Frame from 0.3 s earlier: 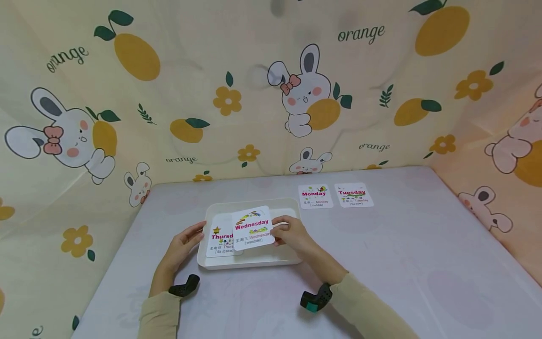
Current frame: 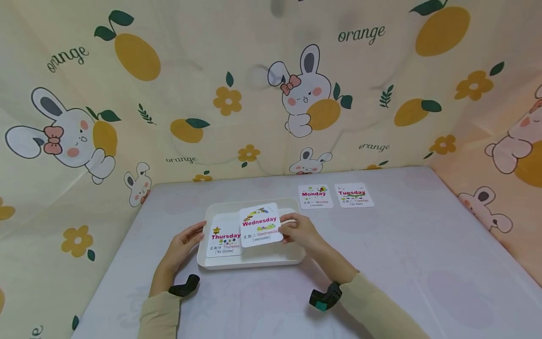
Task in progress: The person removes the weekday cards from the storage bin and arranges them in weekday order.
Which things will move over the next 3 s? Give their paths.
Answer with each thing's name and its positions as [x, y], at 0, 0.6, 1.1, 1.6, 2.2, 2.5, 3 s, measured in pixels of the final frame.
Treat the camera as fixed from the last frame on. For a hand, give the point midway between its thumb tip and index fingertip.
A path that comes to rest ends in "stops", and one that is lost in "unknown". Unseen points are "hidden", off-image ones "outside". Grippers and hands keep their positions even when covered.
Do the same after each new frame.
Wednesday card: [260, 224] [277, 218] [287, 215] [298, 214] [316, 208] [325, 203] [340, 201]
right hand: [284, 225] [301, 218] [311, 216] [322, 215] [338, 210] [348, 205] [362, 203]

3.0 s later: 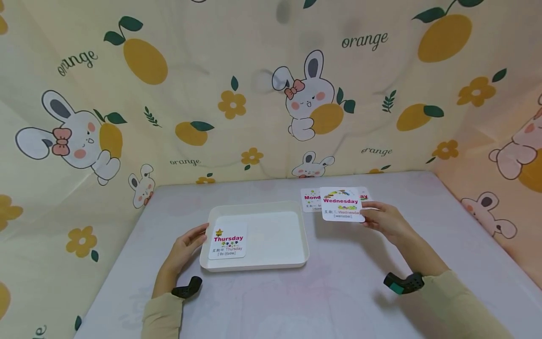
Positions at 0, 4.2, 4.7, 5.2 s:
Wednesday card: [342, 204] [395, 197] stops
right hand: [364, 207] [419, 199] [419, 201] unknown

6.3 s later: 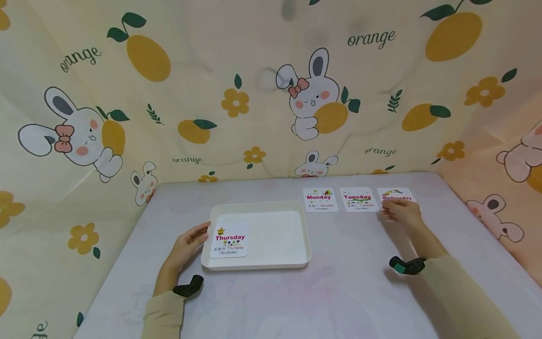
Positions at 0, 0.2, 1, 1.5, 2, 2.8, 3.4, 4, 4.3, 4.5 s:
right hand: [385, 202] [376, 203] [351, 209] [335, 216] [319, 223] [289, 230] [274, 230] [259, 235] stops

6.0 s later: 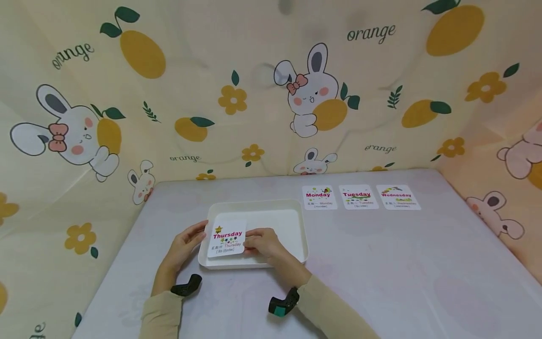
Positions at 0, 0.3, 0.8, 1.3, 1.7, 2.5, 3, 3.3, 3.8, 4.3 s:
Thursday card: [227, 238] [230, 234] [240, 234] [256, 233] [269, 232] [303, 222] [311, 223] [320, 222] [326, 226] [326, 228]
right hand: [248, 240] [252, 238] [263, 238] [280, 236] [294, 235] [327, 225] [335, 227] [342, 226] [349, 230] [349, 232]

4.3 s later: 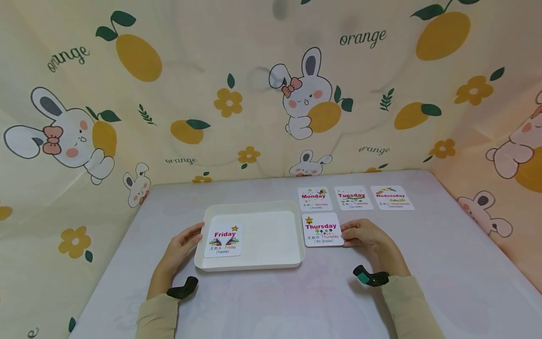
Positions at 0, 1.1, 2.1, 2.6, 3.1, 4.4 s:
right hand: [344, 233] [346, 233] [320, 222] [299, 233] [278, 236] [250, 238]

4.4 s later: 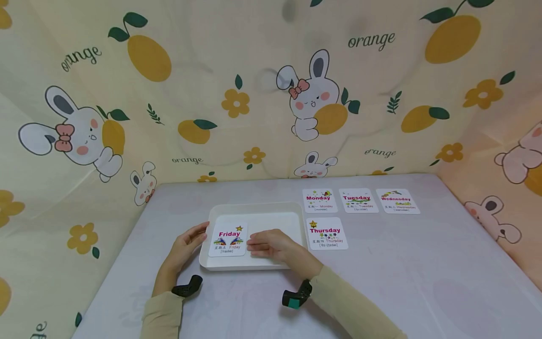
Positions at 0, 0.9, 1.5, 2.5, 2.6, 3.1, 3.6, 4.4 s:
Friday card: [228, 237] [228, 236] [228, 235] [227, 235] [228, 235] [230, 235] [234, 235] [250, 231]
right hand: [255, 238] [248, 238] [248, 239] [248, 238] [248, 238] [252, 237] [258, 237] [273, 233]

